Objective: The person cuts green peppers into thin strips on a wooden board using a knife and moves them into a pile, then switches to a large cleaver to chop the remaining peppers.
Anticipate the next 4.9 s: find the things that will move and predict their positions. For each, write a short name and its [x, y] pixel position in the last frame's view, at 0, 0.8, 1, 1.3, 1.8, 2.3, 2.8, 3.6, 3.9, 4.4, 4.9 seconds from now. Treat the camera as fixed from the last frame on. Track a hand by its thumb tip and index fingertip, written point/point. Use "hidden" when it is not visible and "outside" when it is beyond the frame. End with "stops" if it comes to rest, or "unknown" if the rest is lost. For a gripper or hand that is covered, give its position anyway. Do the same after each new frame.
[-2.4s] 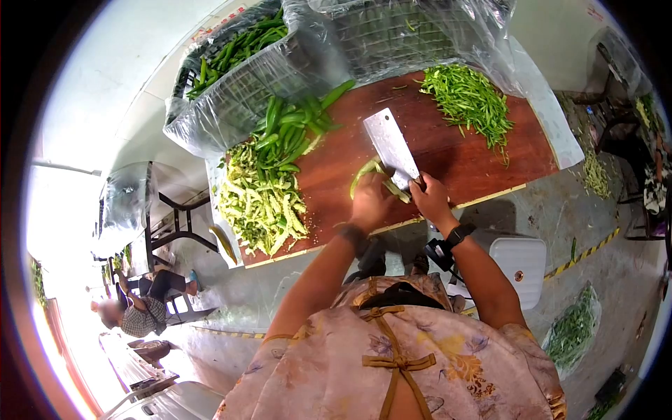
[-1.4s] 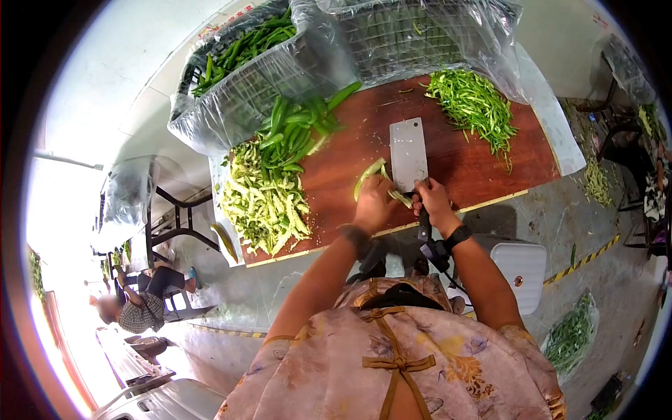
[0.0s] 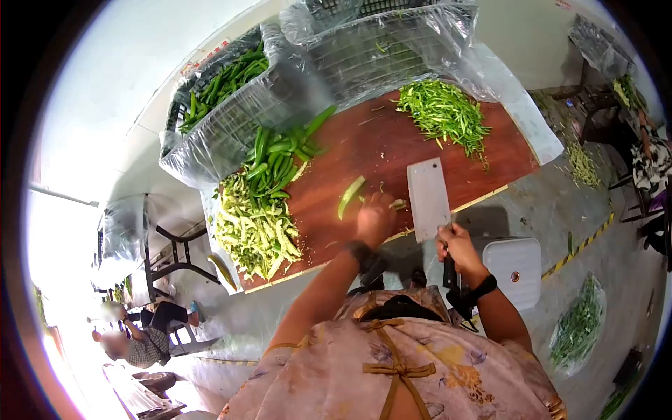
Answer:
steel cleaver: [429, 202] [419, 217] [416, 214] [417, 214] [419, 209] [422, 226] [420, 221] [410, 208] [403, 203] [399, 201] [406, 181]
green pepper half: [396, 204] [395, 202] [393, 203] [383, 205] [383, 205] [384, 194] [378, 197] [366, 192] [360, 192] [357, 190] [367, 200]
left hand: [400, 213]/[394, 200] [392, 203]/[391, 200] [387, 202]/[385, 197] [346, 182]/[344, 179] [366, 209]/[371, 201] [380, 227]/[382, 224] [383, 229]/[386, 222] [381, 227]/[387, 218] [382, 226]/[387, 219] [383, 227]/[385, 222] [374, 219]/[377, 209]
right hand: [439, 223]/[443, 229] [430, 239]/[433, 243] [427, 237]/[430, 241] [427, 237]/[426, 239] [431, 236]/[433, 240] [447, 263]/[437, 246] [441, 260]/[427, 241] [430, 248]/[417, 227] [426, 244]/[412, 223] [418, 236]/[405, 219] [427, 220]/[417, 199]

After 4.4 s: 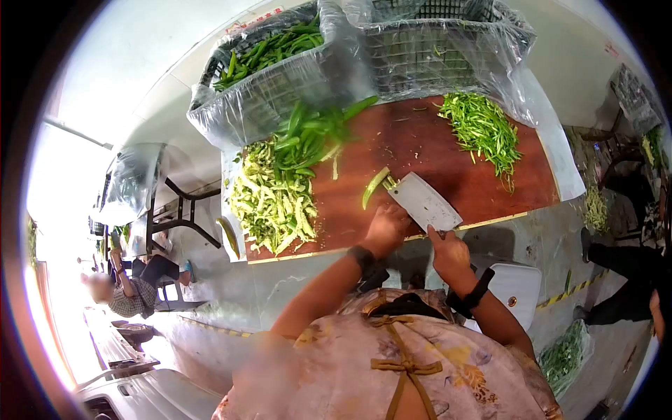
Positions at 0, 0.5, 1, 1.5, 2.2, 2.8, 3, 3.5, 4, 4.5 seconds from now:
steel cleaver: [425, 204] [437, 187] [462, 216] [456, 216] [461, 230] [454, 220] [450, 214] [452, 212] [446, 191] [465, 220]
green pepper half: [391, 185] [399, 197] [419, 192] [426, 211] [428, 200] [426, 196] [422, 194] [419, 191] [424, 200] [428, 218]
left hand: [404, 225]/[407, 221] [397, 216]/[402, 207] [404, 198]/[401, 196] [421, 225]/[426, 218] [423, 235]/[432, 224] [421, 235]/[432, 225] [423, 233]/[433, 224] [422, 228]/[429, 221] [420, 224]/[428, 216] [428, 195]/[438, 184]
right hand: [437, 242]/[427, 222] [448, 228]/[444, 206] [466, 258]/[466, 237] [463, 258]/[460, 239] [463, 272]/[461, 251] [460, 264]/[455, 242] [458, 258]/[453, 235] [461, 255]/[455, 234] [456, 232]/[450, 211] [472, 261]/[469, 244]

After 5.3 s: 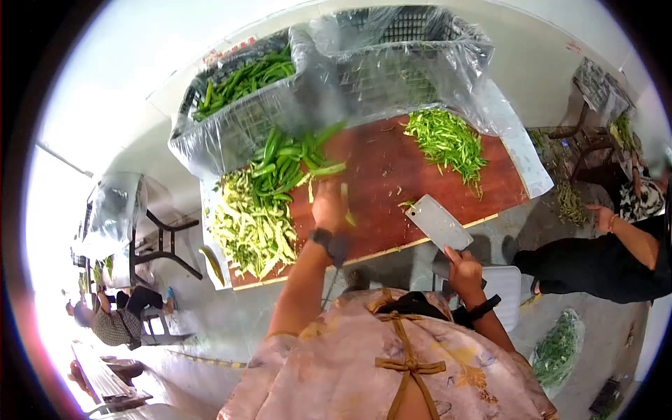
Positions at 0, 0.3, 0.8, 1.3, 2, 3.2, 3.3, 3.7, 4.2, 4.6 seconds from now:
steel cleaver: [440, 225] [443, 229] [456, 237] [430, 235] [425, 239] [414, 234] [413, 234] [408, 228] [406, 228] [402, 218]
green pepper half: [345, 204] [368, 200] [388, 218] [381, 214] [388, 223] [384, 217] [384, 215] [383, 214] [384, 214] [381, 210]
left hand: [345, 191]/[333, 175] [372, 203]/[368, 188] [382, 213]/[380, 203] [388, 241]/[393, 231] [382, 223]/[383, 204] [379, 221]/[381, 203] [377, 216]/[379, 199] [379, 213]/[381, 198] [373, 209]/[377, 190] [379, 209]/[377, 189]
right hand: [454, 259]/[447, 245] [458, 262]/[452, 246] [468, 272]/[461, 256] [449, 271]/[441, 255] [442, 275]/[434, 259] [425, 272]/[416, 256] [424, 274]/[416, 256] [416, 266]/[408, 248] [410, 263]/[402, 245] [407, 257]/[399, 238]

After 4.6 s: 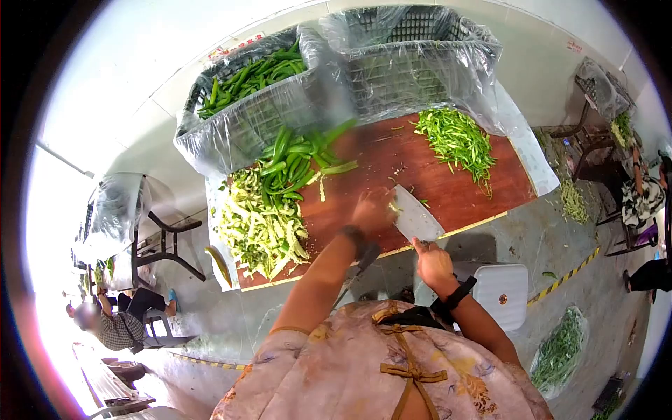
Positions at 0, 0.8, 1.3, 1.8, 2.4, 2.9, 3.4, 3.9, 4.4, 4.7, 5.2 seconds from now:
steel cleaver: [416, 216] [415, 222] [444, 222] [434, 238] [413, 226] [420, 205] [426, 249] [415, 240] [401, 221] [386, 194] [453, 229]
green pepper half: [394, 208] [396, 214] [397, 217] [391, 214] [382, 212] [382, 220] [388, 216] [383, 219] [374, 221] [376, 218] [386, 213]
left hand: [392, 207]/[390, 187] [374, 201]/[376, 195] [375, 217]/[380, 204] [381, 227]/[383, 226] [384, 243]/[385, 237] [375, 235]/[380, 225] [374, 232]/[374, 221] [381, 249]/[381, 248] [382, 246]/[382, 240] [384, 241]/[383, 240] [377, 218]/[375, 210]
right hand: [421, 256]/[413, 236] [432, 259]/[420, 243] [457, 260]/[451, 244] [450, 276]/[443, 262] [426, 263]/[418, 247] [435, 248]/[428, 228] [441, 288]/[435, 273] [431, 278]/[424, 260] [413, 256]/[405, 239] [396, 225]/[391, 212] [463, 271]/[460, 251]

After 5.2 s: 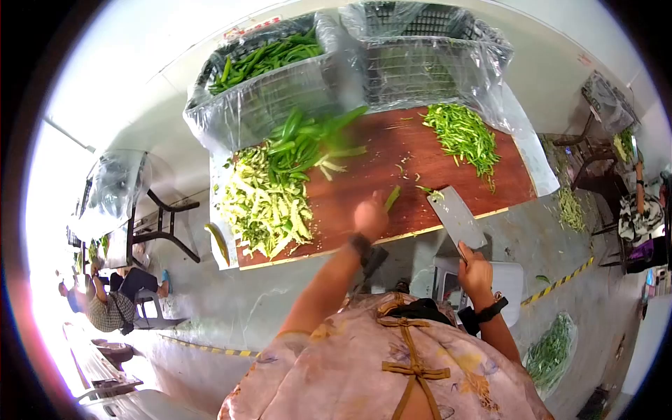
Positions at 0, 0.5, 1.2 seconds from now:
steel cleaver: [457, 218] [469, 234] [409, 202]
green pepper half: [392, 198] [444, 173] [437, 172]
left hand: [382, 203]/[380, 195] [431, 187]/[433, 179] [373, 199]/[372, 184]
right hand: [464, 260]/[463, 241] [474, 272]/[473, 255] [428, 237]/[418, 223]

